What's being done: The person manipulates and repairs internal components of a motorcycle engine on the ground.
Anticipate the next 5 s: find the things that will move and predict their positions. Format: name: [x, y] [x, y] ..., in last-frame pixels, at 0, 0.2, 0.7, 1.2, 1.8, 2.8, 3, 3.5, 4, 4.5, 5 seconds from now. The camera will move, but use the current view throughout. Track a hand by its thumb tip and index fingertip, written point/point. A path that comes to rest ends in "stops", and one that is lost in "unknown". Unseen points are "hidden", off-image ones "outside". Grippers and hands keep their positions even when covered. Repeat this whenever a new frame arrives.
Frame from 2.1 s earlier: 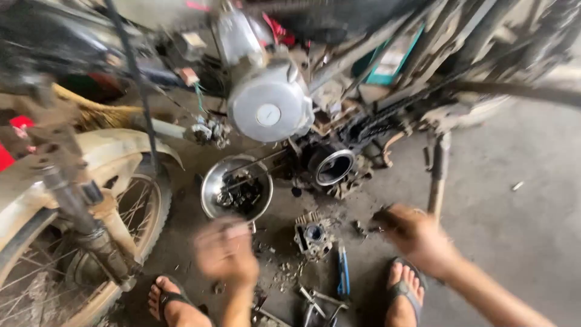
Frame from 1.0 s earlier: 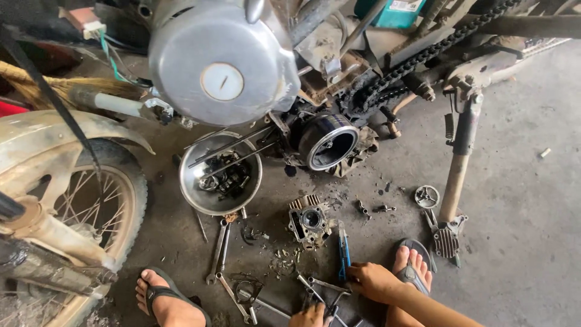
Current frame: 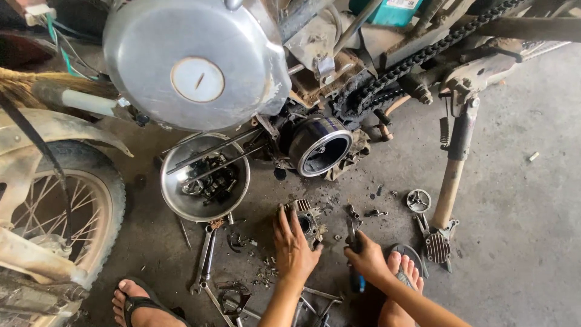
blue utility knife: [355, 256] [353, 250] [341, 254] [337, 254] [332, 258] [328, 259] [328, 257] [326, 258] [326, 257] [328, 258] [329, 250]
left hand: [327, 246]/[290, 205] [316, 259]/[294, 201] [327, 256]/[288, 213] [292, 226]/[270, 207] [320, 263]/[301, 208] [319, 255]/[311, 214] [317, 253]/[310, 214] [320, 257]/[311, 215] [320, 254]/[310, 216] [320, 257]/[310, 217] [321, 250]/[310, 217]
right hand: [345, 252]/[353, 240] [348, 256]/[351, 238] [337, 264]/[329, 243] [340, 265]/[331, 257] [330, 267]/[319, 248] [330, 266]/[317, 247] [331, 264]/[317, 244] [330, 265]/[317, 247] [331, 264]/[317, 246] [329, 266]/[316, 247] [332, 259]/[321, 242]

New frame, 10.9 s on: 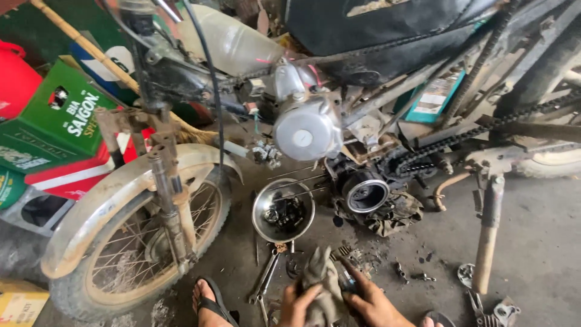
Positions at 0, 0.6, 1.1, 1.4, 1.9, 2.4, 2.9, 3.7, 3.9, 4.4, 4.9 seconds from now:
blue utility knife: [349, 272] [343, 300] [351, 286] [352, 304] [375, 310] [377, 309] [378, 306] [354, 287] [354, 286] stops
finned metal cylinder head: [346, 263] [346, 263] [346, 263] [346, 263] [346, 263] [346, 263] [346, 263] [336, 264] stops
dirty grey wiping rag: [321, 286] [318, 281] [335, 295] [332, 313] [316, 320] [303, 313] stops
left hand: [321, 288]/[330, 283] [308, 266]/[313, 272] [325, 297]/[327, 290] [322, 317]/[319, 314] [319, 320]/[302, 288] [342, 310]/[338, 293] [330, 306]/[320, 287] [344, 292]/[343, 248] [346, 290]/[346, 248] [347, 292]/[348, 253] [347, 290]/[347, 255]
right hand: [347, 296]/[344, 262] [342, 314]/[337, 284] [342, 303]/[339, 294] [346, 316]/[347, 299] [368, 294]/[368, 297] [372, 296]/[370, 296] [371, 295]/[370, 295] [355, 295]/[347, 276] stops

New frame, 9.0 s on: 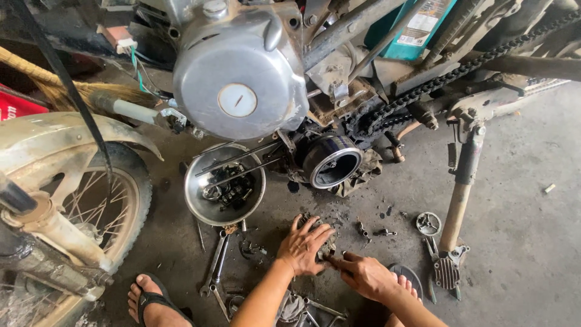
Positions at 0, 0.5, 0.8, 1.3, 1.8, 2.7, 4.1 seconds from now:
left hand: [330, 266]/[331, 228] [334, 265]/[332, 227] [334, 263]/[332, 228] [336, 265]/[333, 229] [336, 264]/[332, 229] [319, 229]/[301, 205] [322, 224]/[310, 212]
right hand: [343, 275]/[328, 255] [344, 273]/[329, 253] [344, 269]/[330, 251] [344, 273]/[328, 255] [344, 271]/[330, 253] [344, 263]/[348, 259] [350, 272]/[345, 256]

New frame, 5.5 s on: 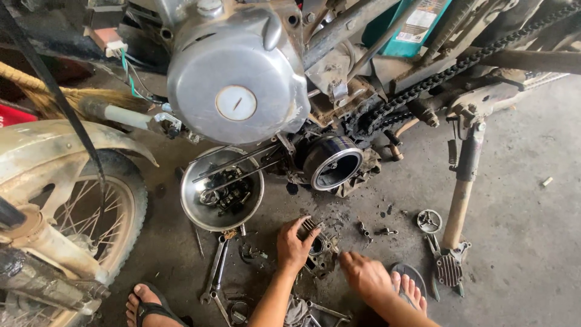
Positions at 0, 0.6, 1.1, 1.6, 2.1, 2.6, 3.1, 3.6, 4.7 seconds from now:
blue utility knife: [341, 257] [376, 284] [358, 265] [345, 267] [343, 258] [341, 262] [345, 258] stops
left hand: [319, 228]/[307, 216] [334, 238]/[301, 216] [325, 275]/[328, 216] [335, 270]/[330, 219] [338, 261]/[328, 218] [340, 260]/[329, 219] [337, 258]/[332, 221] stops
right hand: [343, 266]/[343, 259] [370, 249]/[366, 255] [353, 269]/[352, 254] [347, 278]/[344, 261] [346, 269]/[343, 253] stops

